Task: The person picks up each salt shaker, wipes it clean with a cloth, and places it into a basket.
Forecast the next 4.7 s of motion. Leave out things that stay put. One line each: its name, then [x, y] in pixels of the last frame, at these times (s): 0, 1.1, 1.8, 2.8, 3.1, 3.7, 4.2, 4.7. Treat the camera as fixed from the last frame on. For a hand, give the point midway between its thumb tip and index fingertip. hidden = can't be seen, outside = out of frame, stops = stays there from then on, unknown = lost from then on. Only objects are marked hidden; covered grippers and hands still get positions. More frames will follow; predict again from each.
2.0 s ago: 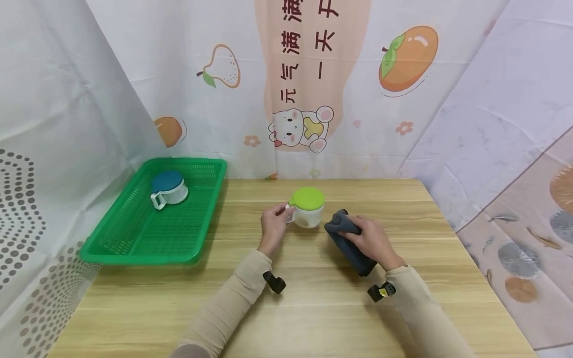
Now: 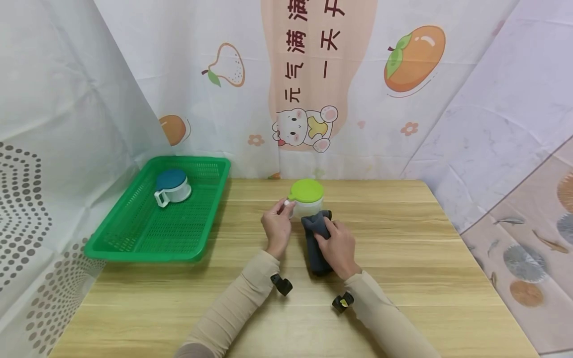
salt container with green lid: [307, 199] [306, 200] [305, 202] [304, 200] [304, 200] [303, 205] [305, 216] [302, 224]
dark gray cloth: [317, 244] [314, 246] [318, 238] [310, 247] [309, 247] [321, 246] [331, 250] [332, 250]
left hand: [290, 200] [288, 201] [287, 205] [287, 203] [287, 203] [284, 206] [283, 212] [281, 215]
right hand: [317, 226] [314, 228] [318, 219] [311, 229] [314, 226] [324, 226] [329, 227] [327, 229]

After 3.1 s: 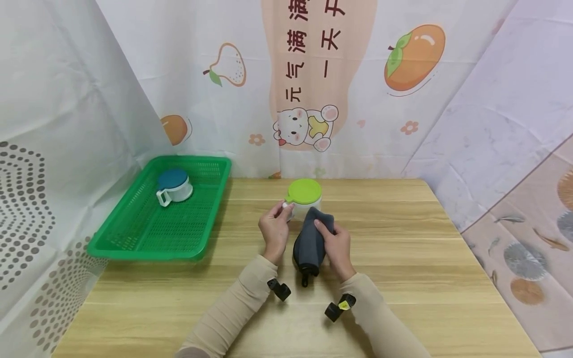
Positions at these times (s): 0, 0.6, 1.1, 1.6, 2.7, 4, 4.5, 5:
salt container with green lid: [305, 199] [304, 204] [306, 215] [303, 223] [302, 207] [309, 232] [314, 243] [320, 256]
dark gray cloth: [310, 246] [322, 245] [331, 248] [333, 248] [313, 255] [347, 247] stops
left hand: [288, 202] [285, 205] [284, 211] [282, 214] [282, 208] [288, 223] [293, 231] [302, 239]
right hand: [315, 224] [325, 224] [330, 226] [328, 228] [311, 233] [335, 231] [331, 231] [321, 234]

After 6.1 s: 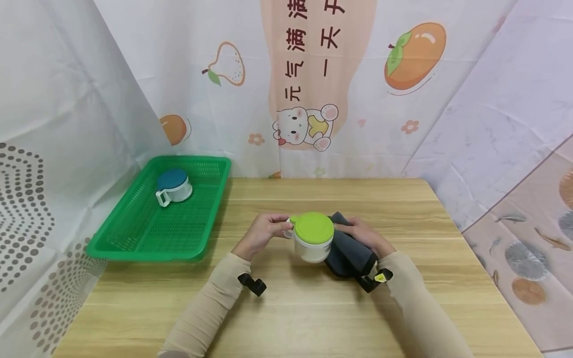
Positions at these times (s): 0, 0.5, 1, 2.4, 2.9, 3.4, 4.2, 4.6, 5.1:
salt container with green lid: [313, 237] [311, 233] [319, 253] [311, 224] [303, 211] [304, 208] [309, 213] [305, 212] [302, 212]
dark gray cloth: [348, 250] [350, 245] [350, 247] [341, 240] [331, 238] [326, 239] [330, 241] [328, 242] [339, 236]
left hand: [292, 224] [291, 222] [300, 237] [289, 214] [282, 208] [281, 208] [288, 213] [283, 211] [281, 211]
right hand: [333, 232] [336, 227] [332, 234] [335, 222] [330, 223] [327, 221] [331, 221] [328, 224] [331, 219]

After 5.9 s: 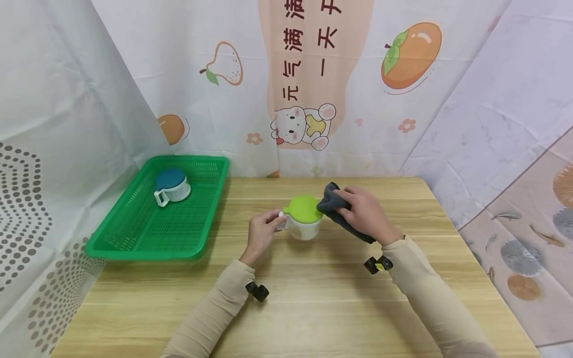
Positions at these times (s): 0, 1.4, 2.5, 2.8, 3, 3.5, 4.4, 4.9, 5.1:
salt container with green lid: [304, 217] [313, 231] [313, 226] [309, 224] [307, 221] [306, 221] [310, 227] [317, 234] [318, 234]
dark gray cloth: [342, 213] [329, 209] [342, 211] [340, 213] [340, 212] [338, 216] [329, 217] [328, 212] [332, 211]
left hand: [284, 214] [296, 223] [292, 221] [288, 219] [287, 217] [287, 217] [293, 222] [299, 226] [299, 226]
right hand: [333, 201] [311, 214] [327, 204] [325, 205] [324, 205] [322, 209] [312, 213] [313, 210] [317, 207]

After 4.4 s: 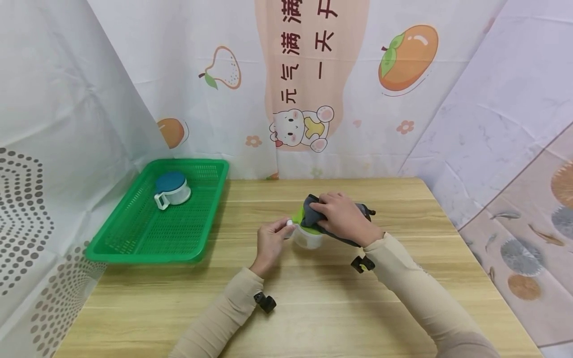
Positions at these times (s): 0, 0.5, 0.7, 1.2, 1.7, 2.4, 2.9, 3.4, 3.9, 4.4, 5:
salt container with green lid: [310, 229] [316, 236] [318, 236] [316, 233] [314, 235] [316, 236] [310, 228] [301, 221] [297, 217] [294, 215] [295, 213]
dark gray cloth: [329, 219] [328, 214] [331, 213] [337, 213] [328, 220] [335, 217] [341, 222] [331, 227] [320, 231] [313, 233] [307, 238]
left hand: [292, 223] [298, 228] [298, 228] [297, 227] [296, 226] [297, 227] [289, 222] [282, 218] [279, 215] stops
right hand: [311, 215] [313, 212] [317, 208] [322, 206] [311, 214] [321, 210] [328, 206] [321, 209] [315, 211] [310, 213] [306, 218]

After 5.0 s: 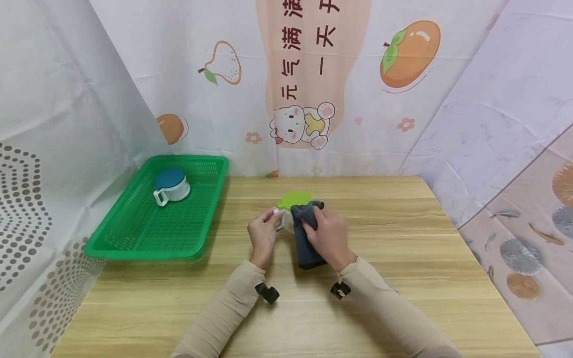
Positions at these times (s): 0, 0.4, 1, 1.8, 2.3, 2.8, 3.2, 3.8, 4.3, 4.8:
salt container with green lid: [295, 210] [295, 210] [300, 217] [310, 230] [314, 233] [308, 229] [307, 228] [301, 225] [299, 220] [297, 219]
dark gray cloth: [307, 236] [310, 234] [328, 225] [330, 219] [339, 216] [336, 224] stops
left hand: [278, 210] [277, 210] [281, 215] [294, 223] [296, 225] [291, 223] [289, 222] [283, 220] [278, 217] [275, 216]
right hand: [305, 215] [308, 212] [317, 209] [315, 210] [324, 205] [319, 211] [321, 212] [325, 211] stops

